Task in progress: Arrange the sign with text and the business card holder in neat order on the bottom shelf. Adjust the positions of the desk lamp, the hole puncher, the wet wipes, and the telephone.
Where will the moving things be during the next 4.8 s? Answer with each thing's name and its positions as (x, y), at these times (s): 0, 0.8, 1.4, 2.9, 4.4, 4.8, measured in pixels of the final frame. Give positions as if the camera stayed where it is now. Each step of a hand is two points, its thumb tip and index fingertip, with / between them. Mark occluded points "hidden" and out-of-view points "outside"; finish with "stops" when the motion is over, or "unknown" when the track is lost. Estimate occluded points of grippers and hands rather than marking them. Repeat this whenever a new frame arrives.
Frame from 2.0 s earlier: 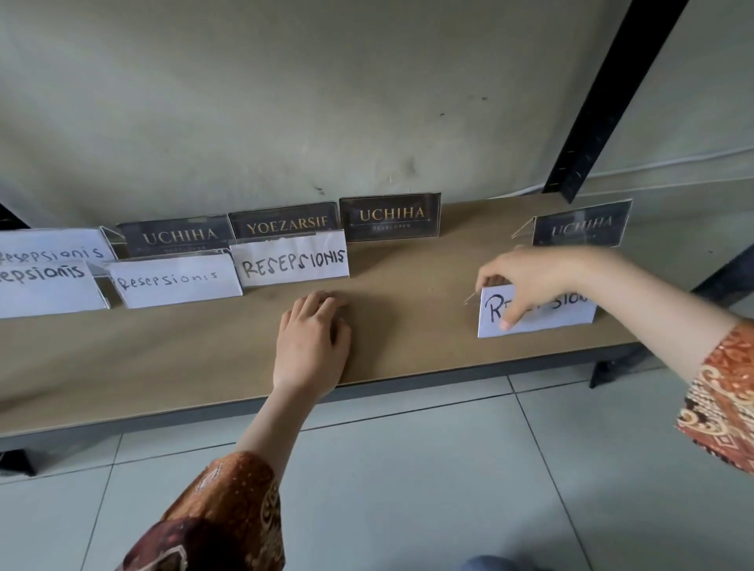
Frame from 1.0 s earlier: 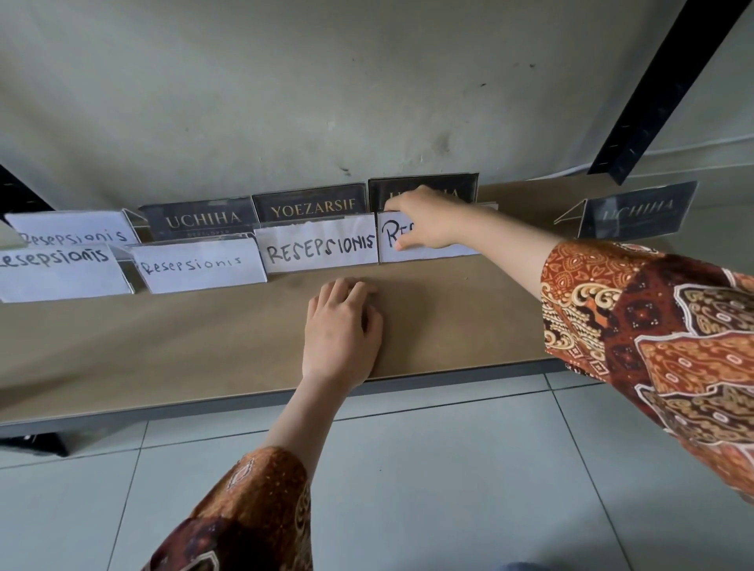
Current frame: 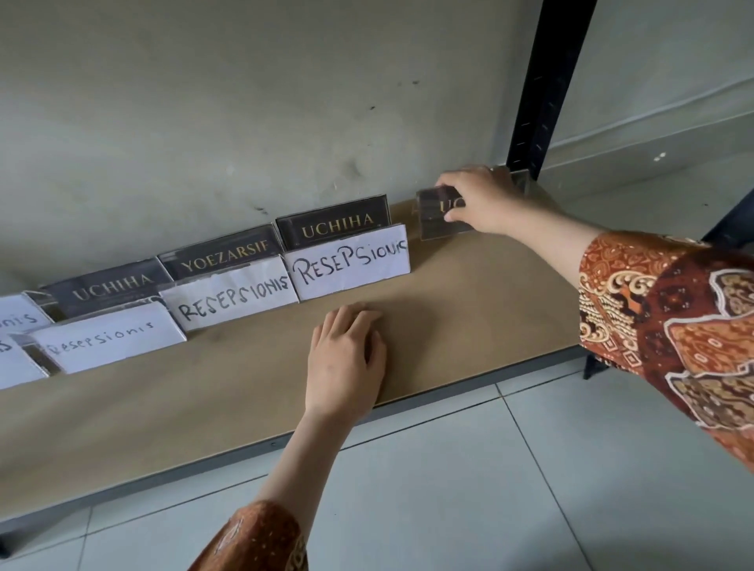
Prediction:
white sign with large handwriting: (349, 263) (349, 263) (349, 263) (353, 261) hidden (20, 288)
dark UCHIHA card holder: (471, 206) (447, 202) stops
left hand: (370, 334)/(376, 319) (174, 381)/(188, 363) (77, 429)/(98, 422) (74, 427)/(96, 422) unknown
right hand: (444, 215)/(440, 193) (262, 310)/(249, 295) (115, 322)/(106, 301) (311, 272)/(292, 241) unknown

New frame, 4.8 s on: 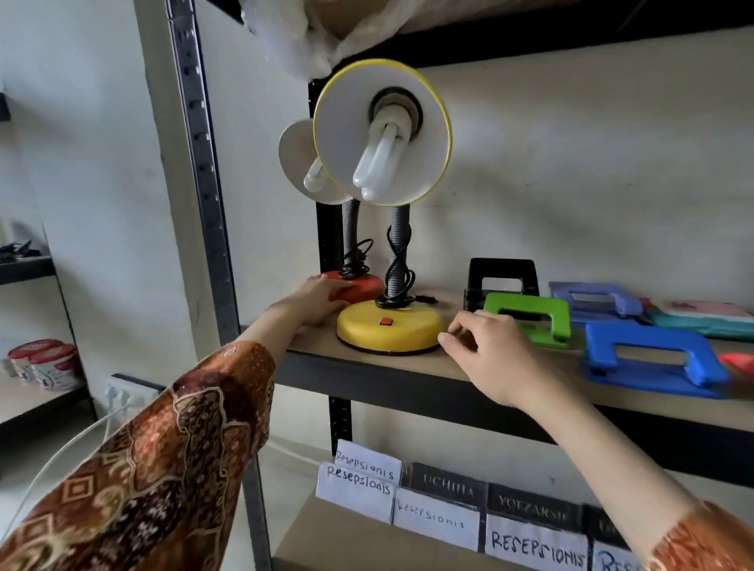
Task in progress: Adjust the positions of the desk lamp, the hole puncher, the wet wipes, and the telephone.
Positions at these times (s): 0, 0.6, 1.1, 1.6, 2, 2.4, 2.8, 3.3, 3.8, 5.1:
yellow desk lamp: (396, 218) (396, 218) (410, 222) (419, 219) stops
lavender hole punch: (595, 300) (595, 300) (595, 300) (595, 300) (595, 300) (595, 300) (595, 300) (595, 300) (595, 300) (577, 295)
left hand: (348, 302)/(352, 282) (357, 285)/(360, 274) (424, 336)/(407, 312) (434, 319)/(413, 296) (437, 311)/(421, 290) (433, 312)/(426, 292) (455, 331)/(449, 327) (459, 329)/(450, 329) (460, 329)/(452, 329) (492, 322)/(480, 336)
right hand: (438, 330)/(448, 336) (440, 327)/(451, 339) (447, 327)/(455, 342) (449, 325)/(454, 339) (448, 323)/(454, 337) (446, 318)/(461, 338) (518, 263)/(507, 246) (510, 298)/(481, 254) (512, 297)/(488, 254) (588, 296)/(571, 271)

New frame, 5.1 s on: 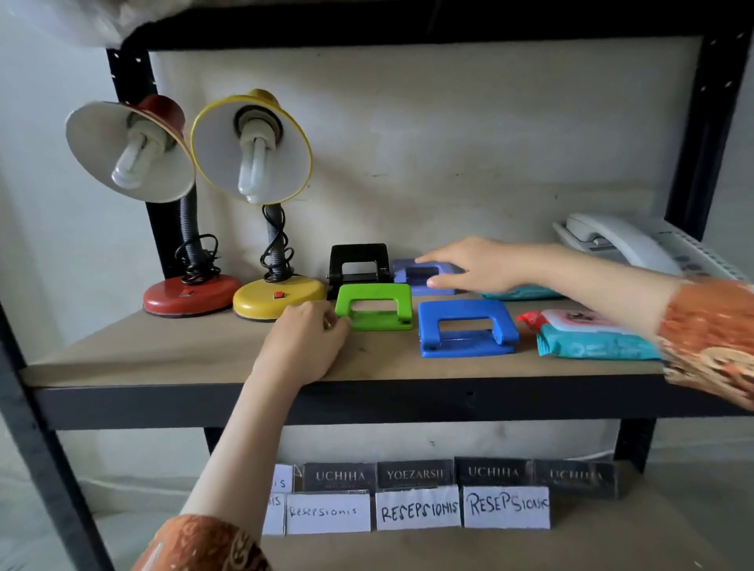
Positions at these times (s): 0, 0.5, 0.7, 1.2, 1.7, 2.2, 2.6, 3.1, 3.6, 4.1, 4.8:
green hole punch: (373, 306) (386, 306) (377, 302) (371, 290) (359, 290) stops
blue hole punch: (467, 327) (458, 322) (446, 309) (422, 287) stops
teal wet wipes pack: (521, 292) (521, 292) (521, 292) (521, 292) (506, 282) (499, 279) (504, 284) stops
teal wet wipes pack: (589, 334) (589, 334) (589, 334) (589, 334) (589, 334) (589, 334) (589, 334) (563, 309) (495, 271) stops
white telephone: (648, 253) (648, 253) (648, 253) (648, 253) (648, 253) (648, 253) (648, 253) (648, 253) (648, 253) (679, 263) (629, 263)
left hand: (345, 314)/(337, 329) (381, 322)/(397, 271) (370, 312)/(387, 268) (363, 298)/(376, 259) (418, 290)/(418, 258) (478, 323)/(465, 322) (474, 324)/(464, 324) (475, 324)/(465, 323) (475, 320)/(466, 318) (546, 310)/(537, 302) (585, 325)/(566, 326)
right hand: (425, 278)/(414, 255) (467, 341)/(436, 288) (461, 320)/(440, 284) (439, 295)/(430, 273) (470, 281)/(464, 257) (504, 292)/(492, 284) (558, 304)/(528, 289) (553, 331)/(526, 281) (490, 281)/(480, 254) (679, 259)/(723, 246) (622, 298)/(648, 279)

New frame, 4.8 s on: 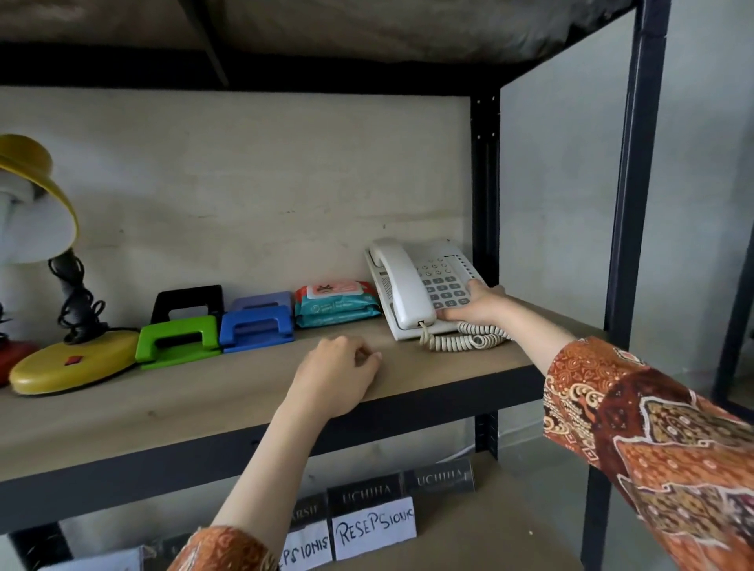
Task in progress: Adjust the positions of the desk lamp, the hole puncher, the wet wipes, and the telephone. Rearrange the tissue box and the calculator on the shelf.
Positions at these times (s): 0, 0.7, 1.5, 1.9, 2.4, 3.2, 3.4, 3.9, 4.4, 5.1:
white telephone: (429, 286) (429, 288) (428, 266) stops
left hand: (381, 351)/(374, 351) (376, 354)/(370, 357) (304, 365)/(309, 350) (198, 314)/(205, 304) outside outside outside outside outside outside
right hand: (426, 317)/(454, 296) (468, 340)/(468, 329) (379, 344)/(375, 307) (219, 335)/(216, 321) outside outside outside outside outside outside

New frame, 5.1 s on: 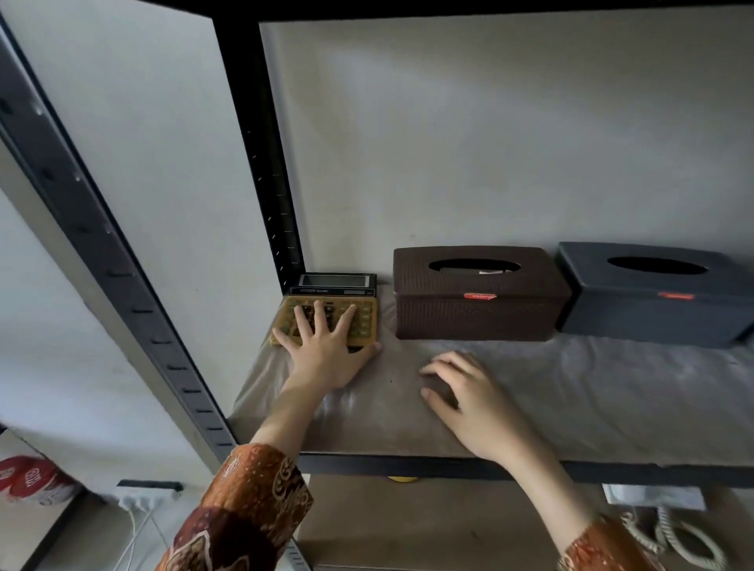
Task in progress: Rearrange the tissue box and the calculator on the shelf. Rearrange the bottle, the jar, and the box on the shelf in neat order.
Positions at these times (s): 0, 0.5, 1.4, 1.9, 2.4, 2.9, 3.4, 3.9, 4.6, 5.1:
brown tissue box: (477, 293) (477, 292) (448, 276) stops
grey tissue box: (654, 293) (654, 293) (654, 293) (642, 290) (605, 282) stops
left hand: (379, 340)/(351, 303) (445, 305)/(444, 260) (455, 359)/(455, 320) (487, 384)/(476, 359) (499, 388)/(478, 361) (625, 386)/(604, 366) (629, 384)/(610, 357) (624, 378)/(608, 370) outside/(664, 57) outside
right hand: (422, 384)/(417, 366) (542, 302)/(558, 275) (593, 324)/(598, 292) (661, 313)/(660, 272) (619, 301)/(619, 257) outside outside (734, 313)/(740, 261) outside unknown

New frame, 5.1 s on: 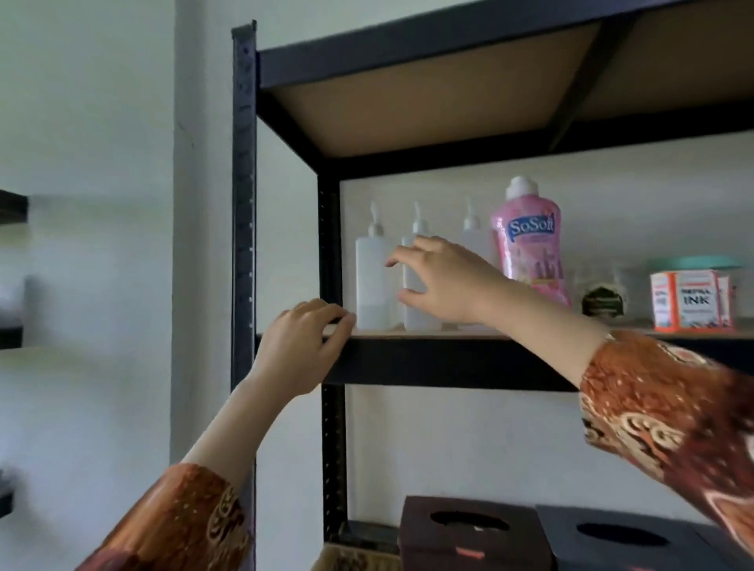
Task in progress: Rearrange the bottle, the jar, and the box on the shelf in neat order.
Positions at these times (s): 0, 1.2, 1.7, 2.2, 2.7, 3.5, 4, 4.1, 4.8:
translucent pump bottle: (375, 279) (342, 278) (331, 281) stops
translucent pump bottle: (418, 277) (418, 277) (418, 277) (418, 278) (386, 281) (359, 278) (356, 273) stops
translucent pump bottle: (474, 247) (474, 247) (474, 247) (474, 247) (474, 247) (474, 247) (472, 276) (474, 276) (436, 278)
left hand: (349, 315)/(350, 317) (331, 313)/(309, 354) (330, 314)/(306, 354) (332, 315)/(310, 353) (333, 316)/(312, 356) (330, 314)/(312, 354) (370, 303)/(351, 330) (371, 303)/(349, 330) (366, 306)/(349, 333)
right hand: (396, 290)/(386, 260) (347, 285)/(358, 244) (344, 286)/(356, 256) (418, 281)/(443, 257) (388, 303)/(404, 290) (385, 299)/(393, 297) (476, 272)/(494, 234) (469, 280)/(497, 246) (428, 299)/(447, 281)

